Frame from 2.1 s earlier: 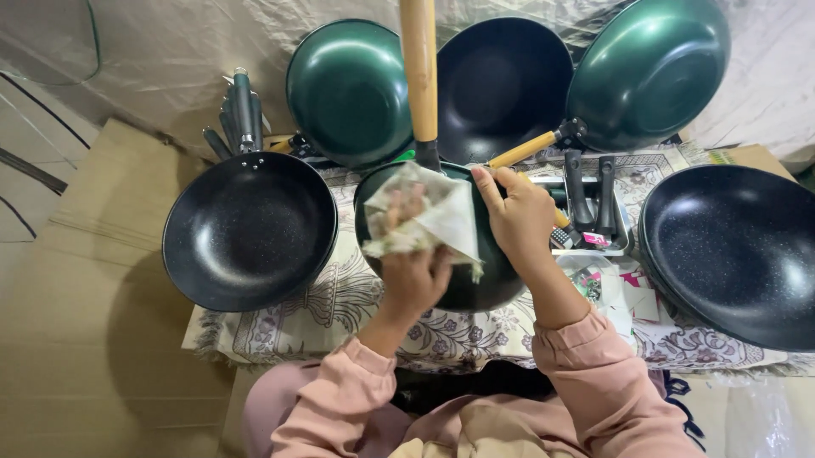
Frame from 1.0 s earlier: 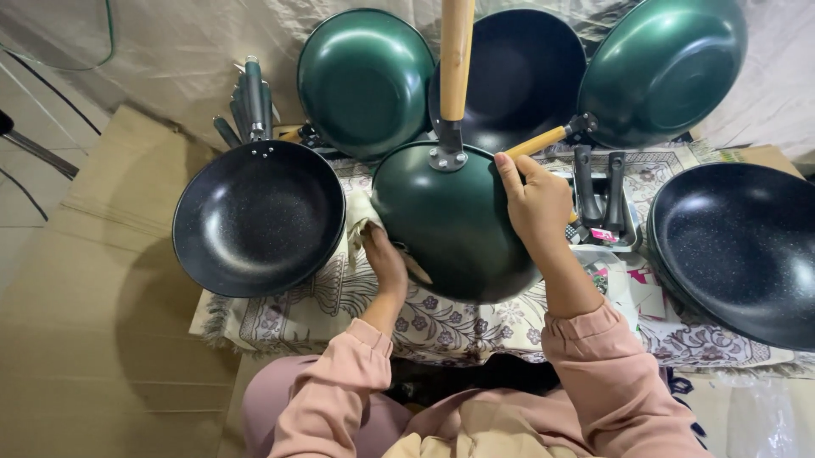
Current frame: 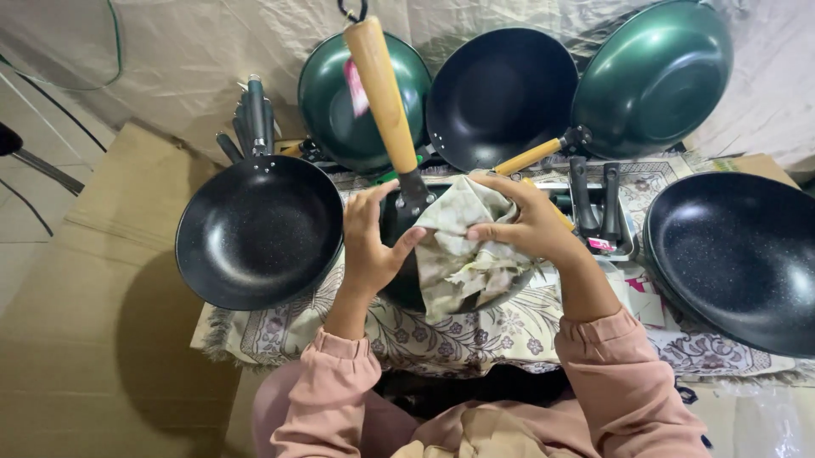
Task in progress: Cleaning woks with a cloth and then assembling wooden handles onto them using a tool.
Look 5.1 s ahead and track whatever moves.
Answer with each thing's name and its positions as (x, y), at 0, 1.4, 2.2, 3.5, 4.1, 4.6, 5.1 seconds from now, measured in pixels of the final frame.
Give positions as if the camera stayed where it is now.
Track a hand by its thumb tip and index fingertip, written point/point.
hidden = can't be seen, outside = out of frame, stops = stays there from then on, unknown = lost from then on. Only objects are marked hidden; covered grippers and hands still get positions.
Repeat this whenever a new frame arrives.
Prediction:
green wok with wooden handle and pink tag: (448, 239) (429, 244) (428, 232) (437, 241) (443, 226) (434, 237) (438, 238)
whitish-green wiping cloth: (467, 244) (451, 206) (430, 254) (420, 222) (400, 273) (464, 237) (489, 276)
left hand: (426, 231)/(395, 184) (404, 208)/(382, 193) (391, 199)/(366, 188) (401, 220)/(399, 199) (389, 208)/(389, 194) (395, 205)/(395, 190) (391, 204)/(385, 190)
right hand: (464, 235)/(464, 177) (469, 184)/(470, 160) (423, 301)/(417, 231) (426, 239)/(420, 193) (405, 309)/(400, 270) (466, 254)/(463, 206) (469, 279)/(478, 242)

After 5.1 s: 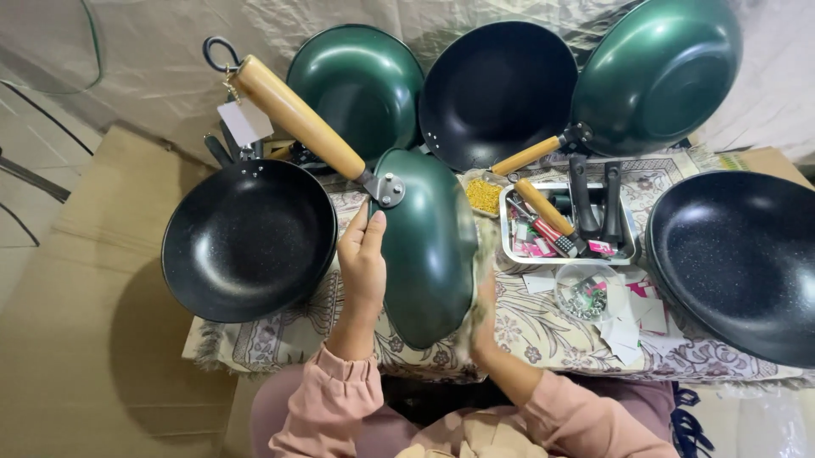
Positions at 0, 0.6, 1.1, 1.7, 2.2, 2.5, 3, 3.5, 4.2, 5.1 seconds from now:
green wok with wooden handle and pink tag: (424, 246) (417, 249) (426, 250) (426, 248) (443, 257) (443, 259) (440, 254) (440, 258) (426, 254) (450, 229)
whitish-green wiping cloth: (479, 282) (467, 231) (496, 283) (417, 242) (447, 187) (435, 212) (465, 170) (449, 192) (458, 267) (539, 184)
left hand: (375, 212)/(369, 195) (371, 216)/(360, 193) (386, 221)/(353, 196) (395, 229)/(377, 194) (421, 233)/(402, 193) (420, 243)/(402, 202) (420, 235)/(409, 193) (415, 236)/(405, 191) (407, 254)/(372, 188) (385, 209)/(396, 186)
right hand: (459, 286)/(468, 246) (461, 241)/(455, 210) (455, 284)/(460, 252) (434, 264)/(427, 211) (446, 174)/(434, 157) (435, 208)/(421, 179) (463, 159)/(441, 155) (456, 189)/(445, 163) (437, 307)/(444, 232) (526, 215)/(530, 207)

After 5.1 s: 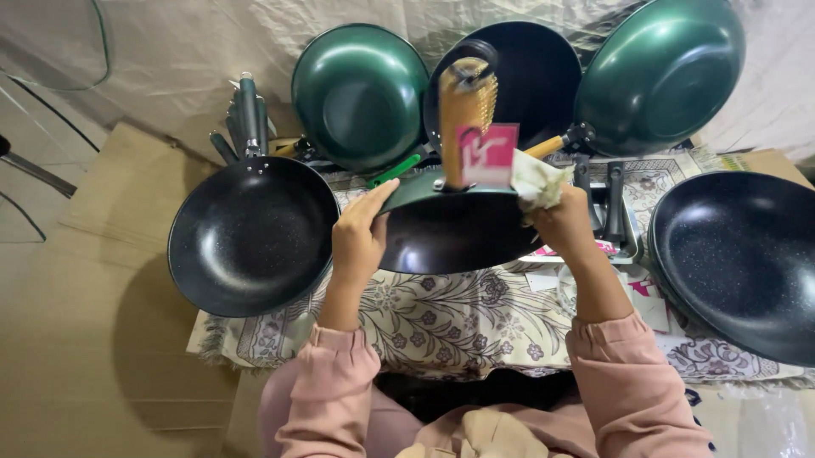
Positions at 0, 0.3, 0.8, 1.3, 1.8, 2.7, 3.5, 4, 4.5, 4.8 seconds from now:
green wok with wooden handle and pink tag: (452, 225) (446, 220) (429, 219) (421, 215) (426, 213) (425, 214) (436, 221) (445, 224) (423, 213) (371, 193)
whitish-green wiping cloth: (540, 182) (533, 178) (518, 229) (452, 197) (456, 217) (461, 214) (550, 234) (579, 241) stops
left hand: (389, 205)/(400, 181) (362, 208)/(373, 186) (339, 220)/(342, 197) (339, 217)/(340, 196) (346, 219)/(349, 195) (349, 226)/(351, 206) (355, 231)/(360, 210) (361, 223)/(366, 203) (345, 218)/(333, 203) (302, 239)/(294, 246)
right hand: (527, 213)/(531, 204) (530, 195)/(522, 188) (503, 233)/(511, 234) (454, 213)/(457, 202) (466, 221)/(466, 216) (472, 218)/(470, 214) (549, 251)/(555, 212) (502, 193)/(507, 195) (496, 194)/(500, 206) (453, 183)/(454, 192)

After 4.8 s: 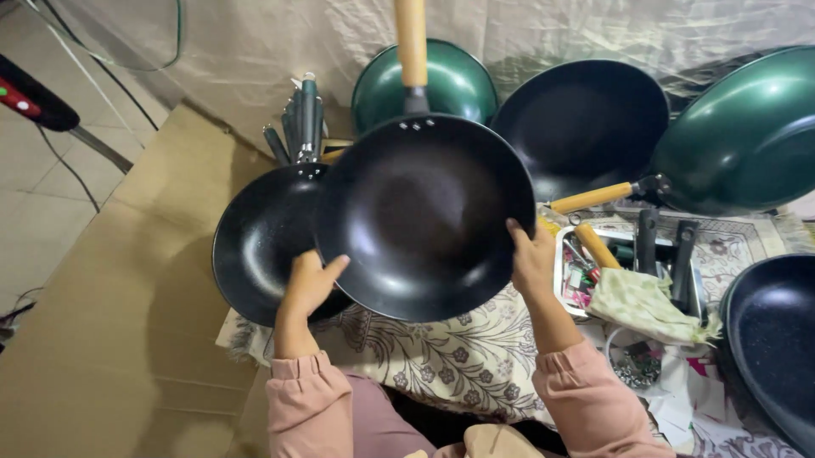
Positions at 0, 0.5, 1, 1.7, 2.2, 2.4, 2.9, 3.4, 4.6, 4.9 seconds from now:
green wok with wooden handle and pink tag: (425, 216) (330, 217) (301, 233) (300, 236) stops
handleless wok with speckled black interior: (787, 356) (787, 356) (787, 356) (787, 356) (787, 356) (787, 356) (787, 356) outside outside outside
left hand: (347, 253)/(338, 257) (242, 248)/(228, 245) (217, 264)/(203, 258) (215, 263)/(205, 241) (341, 241)/(327, 225) (399, 246)/(398, 230) (584, 280)/(597, 272) (748, 321)/(719, 316) (765, 305)/(750, 305) (714, 253)/(710, 260)
right hand: (512, 216)/(512, 227) (423, 218)/(422, 220) (383, 227)/(389, 210) (374, 245)/(386, 216) (363, 268)/(384, 237) (401, 279)/(415, 246) (666, 296)/(667, 283) outside outside outside

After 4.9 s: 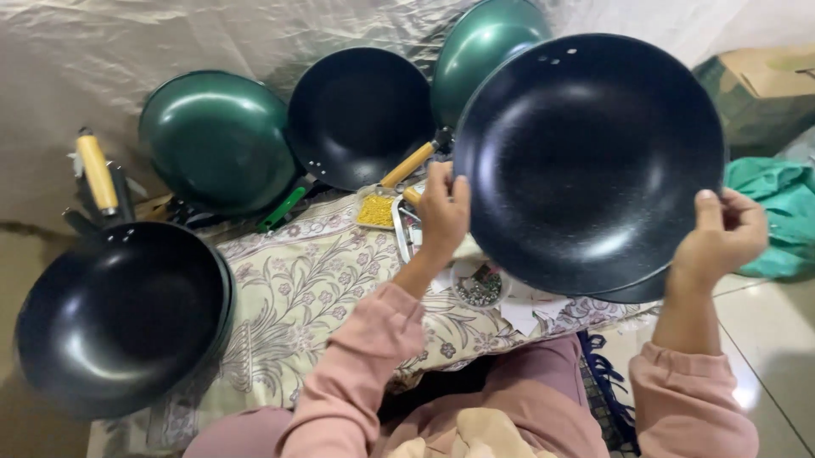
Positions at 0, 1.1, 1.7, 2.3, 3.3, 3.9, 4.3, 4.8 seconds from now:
handleless wok with speckled black interior: (590, 163) (358, 296) (356, 292) (351, 289) (354, 283) (348, 288) (336, 293) (336, 293)
left hand: (457, 179)/(457, 185) (268, 285)/(258, 288) (277, 280)/(263, 261) (290, 285)/(266, 259) (276, 291)/(274, 279) (361, 310)/(363, 289) (391, 273)/(392, 257) (437, 192)/(416, 199)
right hand: (706, 194)/(724, 192) (426, 316)/(436, 318) (413, 331)/(402, 295) (393, 358)/(401, 339) (421, 318)/(407, 314) (392, 360)/(388, 353) (415, 269)/(416, 261) (440, 214)/(443, 208)

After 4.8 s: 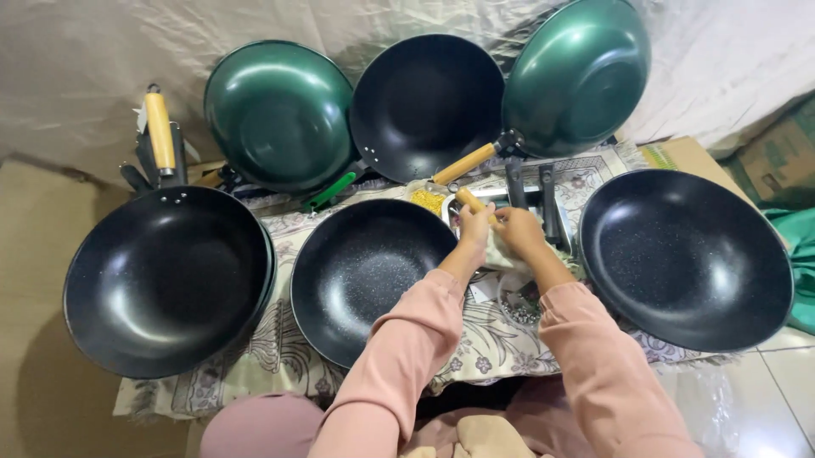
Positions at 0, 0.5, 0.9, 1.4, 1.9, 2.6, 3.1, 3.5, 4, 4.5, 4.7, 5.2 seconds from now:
handleless wok with speckled black interior: (377, 282) (377, 282) (377, 282) (377, 282) (377, 282) (377, 282) (387, 289) (378, 287) (394, 340) (386, 338) stops
wooden handle with metal bracket and loop: (478, 206) (490, 194) (529, 194) (585, 190) (484, 257) (491, 271) (545, 257) (584, 270) (492, 280) (450, 295) (447, 283) (449, 277)
left hand: (498, 199)/(470, 202) (497, 193)/(472, 194) (512, 220)/(504, 197) (492, 249)/(474, 215) (435, 305)/(437, 296) (444, 317)/(444, 309) (454, 340)/(455, 326) (421, 331)/(422, 320) (384, 330)/(382, 324) (374, 326)/(375, 326) stops
right hand: (492, 222)/(495, 216) (493, 227)/(498, 207) (515, 209)/(526, 205) (557, 188)/(571, 186) (461, 275)/(471, 247) (444, 315)/(446, 286) (480, 285)/(485, 261) (486, 293)/(491, 264) (423, 334)/(428, 313) (396, 337)/(409, 330) (396, 332)/(408, 323) (395, 323)/(405, 321)

